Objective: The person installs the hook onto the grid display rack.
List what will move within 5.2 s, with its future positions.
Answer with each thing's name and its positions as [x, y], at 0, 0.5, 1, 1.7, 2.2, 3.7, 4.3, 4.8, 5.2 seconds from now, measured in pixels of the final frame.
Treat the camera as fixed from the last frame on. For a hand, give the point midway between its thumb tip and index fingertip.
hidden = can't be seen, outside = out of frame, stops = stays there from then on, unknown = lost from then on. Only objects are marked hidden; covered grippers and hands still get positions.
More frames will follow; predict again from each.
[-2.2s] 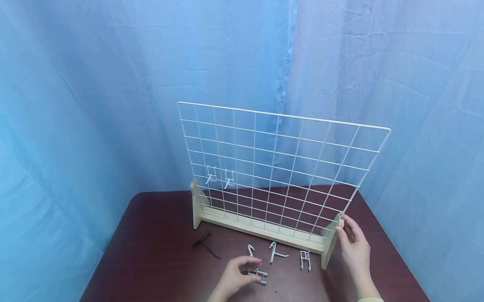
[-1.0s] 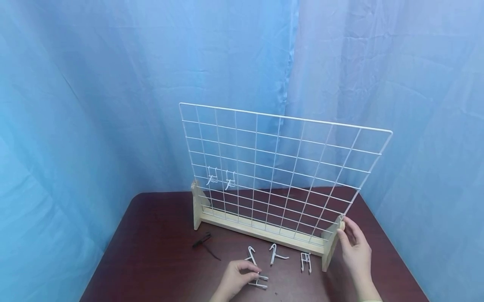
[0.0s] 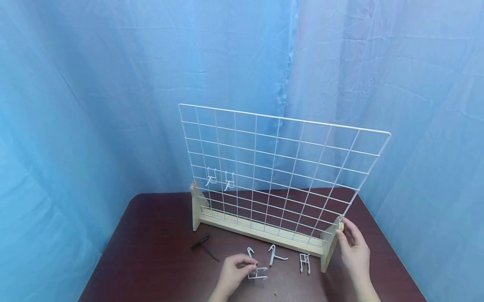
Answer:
white metal hook: [257, 273] [256, 269] [254, 262] [251, 249] [247, 235] [243, 202] [243, 193] [244, 187] [244, 184]
left hand: [260, 263] [259, 259] [256, 252] [251, 240] [246, 229] [240, 200] [241, 192] [242, 188] [241, 185]

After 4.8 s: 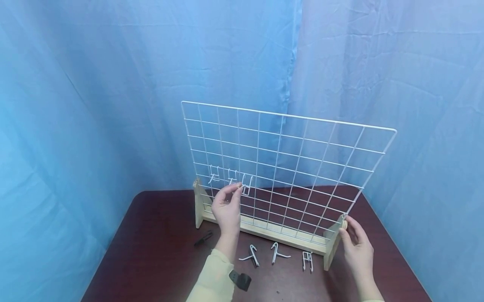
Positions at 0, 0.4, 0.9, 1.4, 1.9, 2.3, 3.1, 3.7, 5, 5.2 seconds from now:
left hand: [244, 186] [244, 183] [246, 182] [249, 183] [248, 186] [248, 188] [246, 190] [245, 197] [244, 219] [243, 225]

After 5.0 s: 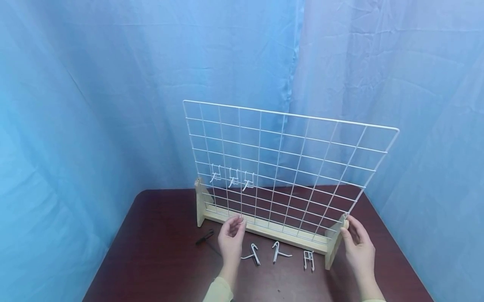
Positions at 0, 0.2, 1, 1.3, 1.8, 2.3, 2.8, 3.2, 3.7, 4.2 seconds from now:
left hand: [245, 218] [245, 224] [247, 238] [250, 243] [252, 250] [252, 253] [252, 254] [250, 251] [250, 251] [250, 245]

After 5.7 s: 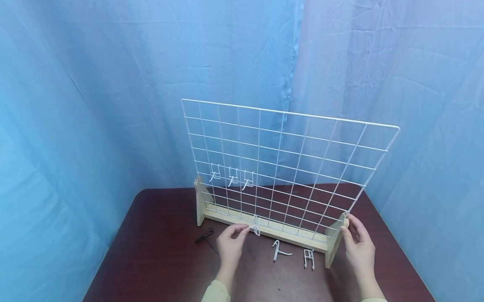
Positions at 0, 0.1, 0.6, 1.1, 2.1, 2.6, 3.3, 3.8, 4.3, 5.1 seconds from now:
white metal hook: [256, 226] [256, 224] [259, 216] [260, 211] [263, 197] [263, 191] [263, 183] stops
left hand: [252, 225] [252, 224] [254, 217] [255, 213] [257, 200] [258, 194] [261, 187] [262, 184] [263, 186] [264, 190]

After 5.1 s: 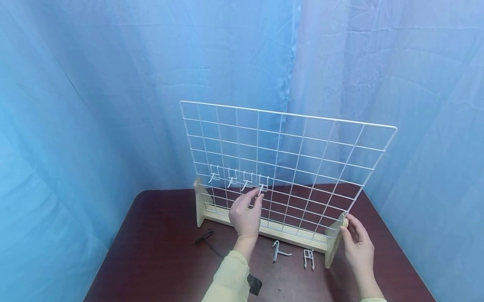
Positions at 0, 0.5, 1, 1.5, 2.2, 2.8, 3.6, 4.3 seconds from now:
left hand: [263, 191] [265, 197] [272, 210] [281, 223] [298, 241] [307, 251] [318, 251] [323, 256]

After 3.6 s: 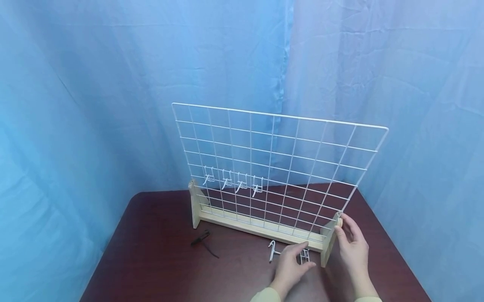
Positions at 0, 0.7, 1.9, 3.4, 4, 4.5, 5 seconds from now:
white metal hook: [305, 257] [305, 259] [304, 273] [305, 260] [302, 252] [295, 239] [289, 226]
left hand: [314, 251] [318, 256] [311, 262] [305, 248] [299, 240] [292, 231] [285, 222]

